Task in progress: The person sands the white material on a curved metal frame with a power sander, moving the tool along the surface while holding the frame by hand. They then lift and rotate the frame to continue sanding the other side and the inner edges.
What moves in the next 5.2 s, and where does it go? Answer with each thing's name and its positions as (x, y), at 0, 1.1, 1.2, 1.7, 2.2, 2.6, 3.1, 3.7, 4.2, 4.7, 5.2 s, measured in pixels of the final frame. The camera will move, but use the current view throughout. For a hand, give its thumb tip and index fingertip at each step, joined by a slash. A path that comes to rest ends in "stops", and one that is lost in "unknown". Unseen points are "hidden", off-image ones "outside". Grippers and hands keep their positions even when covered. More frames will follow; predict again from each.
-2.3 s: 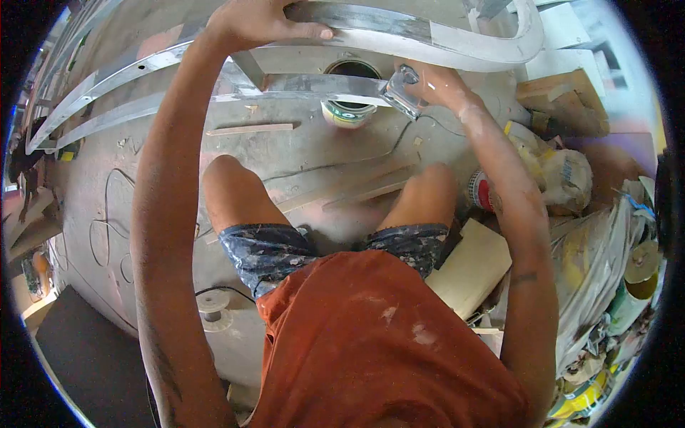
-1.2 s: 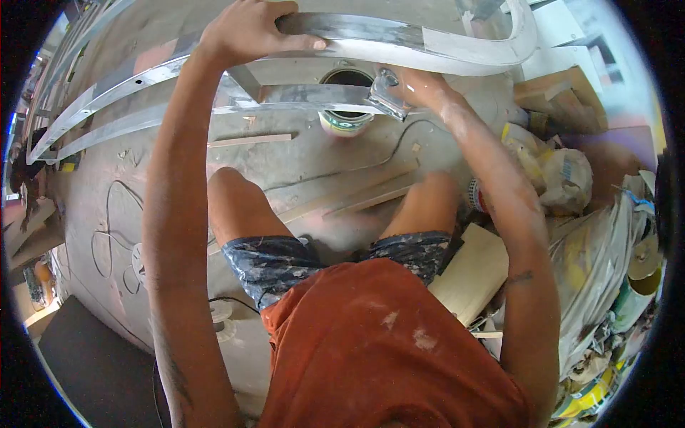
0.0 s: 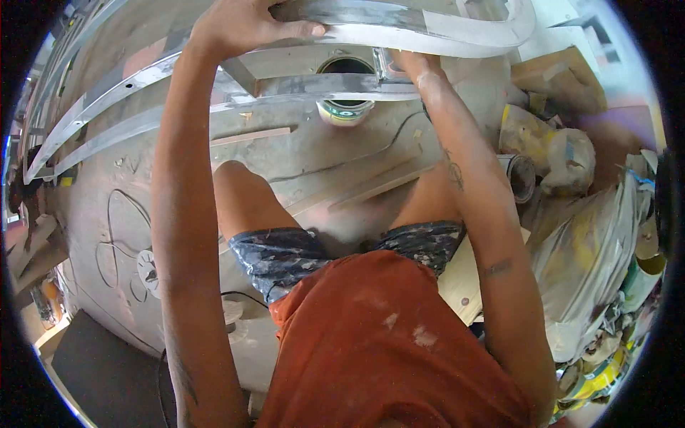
gray and orange power sander: (390, 65) (436, 76) (418, 75) (440, 77) (447, 73) (439, 73) (421, 73) (390, 69) (424, 86) (410, 90) (402, 89)
right hand: (390, 33)/(393, 24) (442, 44)/(451, 29) (418, 48)/(424, 31) (438, 48)/(445, 35) (453, 37)/(461, 28) (442, 38)/(450, 25) (423, 44)/(427, 30) (384, 31)/(395, 21) (428, 87)/(415, 66) (417, 94)/(400, 74) (407, 91)/(388, 72)

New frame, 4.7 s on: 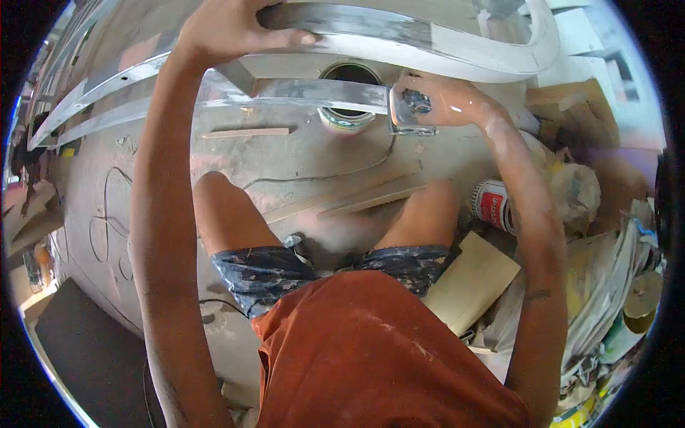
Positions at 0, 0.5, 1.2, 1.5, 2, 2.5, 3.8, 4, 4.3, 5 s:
gray and orange power sander: (411, 109) (402, 108) (429, 109) (472, 101) (425, 101) (480, 94) (439, 95) (479, 92) (469, 93) (477, 90)
right hand: (418, 115)/(403, 91) (408, 110)/(390, 87) (438, 112)/(423, 87) (481, 88)/(478, 70) (432, 87)/(439, 76) (478, 57)/(486, 47) (445, 68)/(453, 49) (481, 70)/(492, 58) (470, 56)/(481, 41) (479, 52)/(494, 40)

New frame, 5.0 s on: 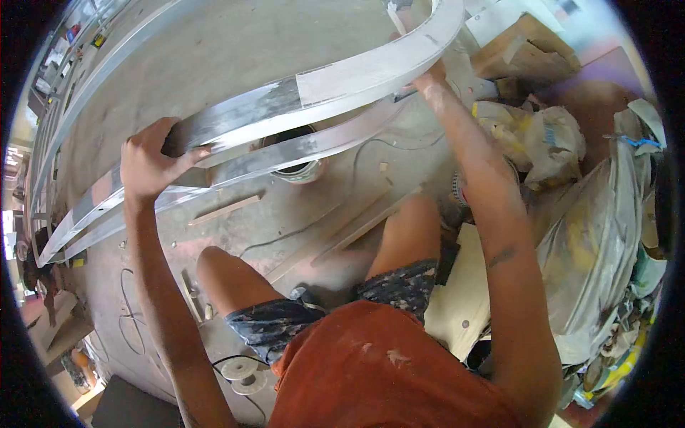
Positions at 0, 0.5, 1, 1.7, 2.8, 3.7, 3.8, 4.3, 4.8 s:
gray and orange power sander: (405, 92) (401, 95) (386, 105) (380, 108) (422, 80) (366, 147) (392, 134) (424, 96) (322, 155)
right hand: (389, 54)/(401, 33) (387, 44)/(389, 40) (375, 64)/(382, 47) (364, 69)/(371, 49) (423, 52)/(434, 42) (360, 158)/(373, 141) (392, 137)/(408, 122) (433, 88)/(448, 76) (305, 176)/(304, 150)

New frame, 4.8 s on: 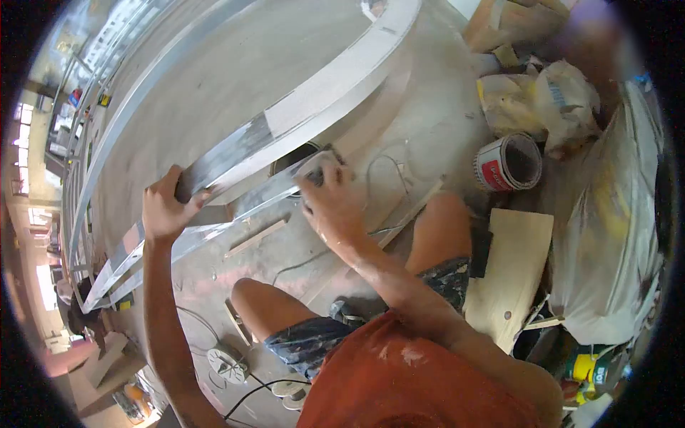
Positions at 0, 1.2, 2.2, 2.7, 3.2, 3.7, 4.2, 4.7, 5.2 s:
gray and orange power sander: (320, 174) (421, 41) (425, 42) (408, 23) (422, 87) (418, 45) (409, 62) (417, 44) (411, 72)
left hand: (209, 189)/(181, 180) (199, 203)/(180, 179) (298, 147)/(279, 106) (299, 162)/(271, 115) (298, 149)/(284, 108) (295, 147)/(279, 104) (306, 138)/(283, 103) (309, 136)/(282, 107) (274, 159)/(248, 121)
right hand: (309, 198)/(301, 174) (431, 26)/(433, 14) (440, 29)/(439, 29) (420, 11)/(416, 10) (435, 85)/(445, 74) (416, 26)/(418, 12) (385, 32)/(388, 26) (379, 24)/(377, 15) (392, 54)/(388, 39)

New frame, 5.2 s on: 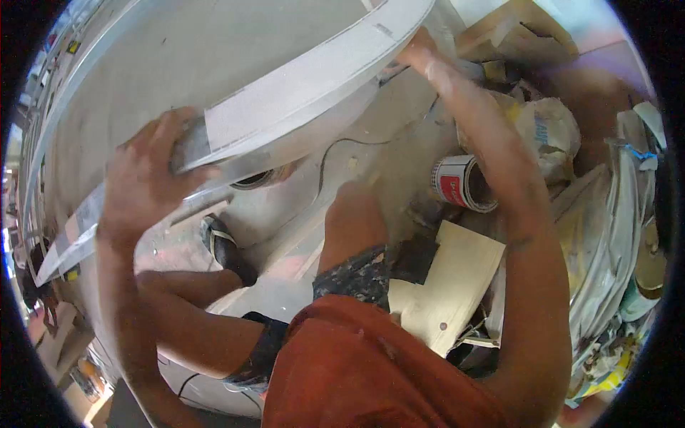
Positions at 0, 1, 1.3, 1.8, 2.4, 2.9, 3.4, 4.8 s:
gray and orange power sander: (392, 71) hidden hidden hidden (373, 94) (386, 93) (384, 99) (366, 93)
left hand: (213, 168)/(188, 116) (108, 213)/(89, 181) (112, 211)/(88, 179) (115, 209)/(91, 179) (117, 206)/(95, 178) (119, 205)/(93, 175) (119, 206)/(97, 175) (121, 208)/(93, 179)

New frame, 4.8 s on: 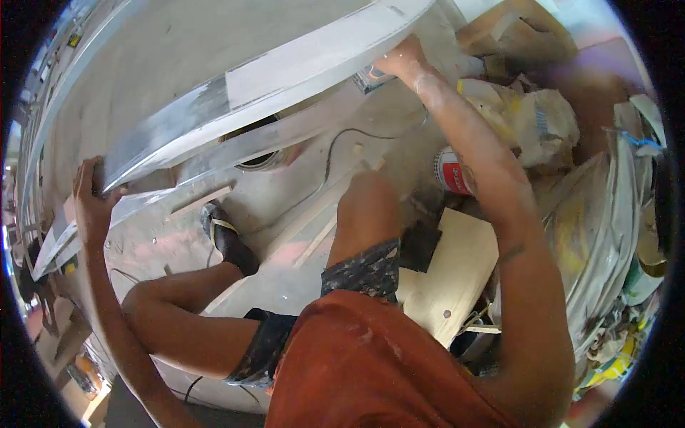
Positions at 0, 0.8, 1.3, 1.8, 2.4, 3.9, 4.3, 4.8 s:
gray and orange power sander: (374, 77) (372, 70) (383, 61) (364, 85) (391, 11) (294, 86) (336, 44) (327, 50)
left hand: (123, 185)/(96, 155) (125, 183)/(101, 156) (127, 182)/(101, 158) (121, 186)/(99, 154) (143, 175)/(127, 143) (140, 177)/(129, 137) (140, 181)/(130, 138) (144, 173)/(130, 138)
right hand: (360, 44)/(367, 19) (347, 30)/(353, 6) (356, 25)/outside (358, 60)/(354, 47) outside (278, 75)/(267, 72) (332, 34)/(310, 34) (311, 39)/(292, 51)

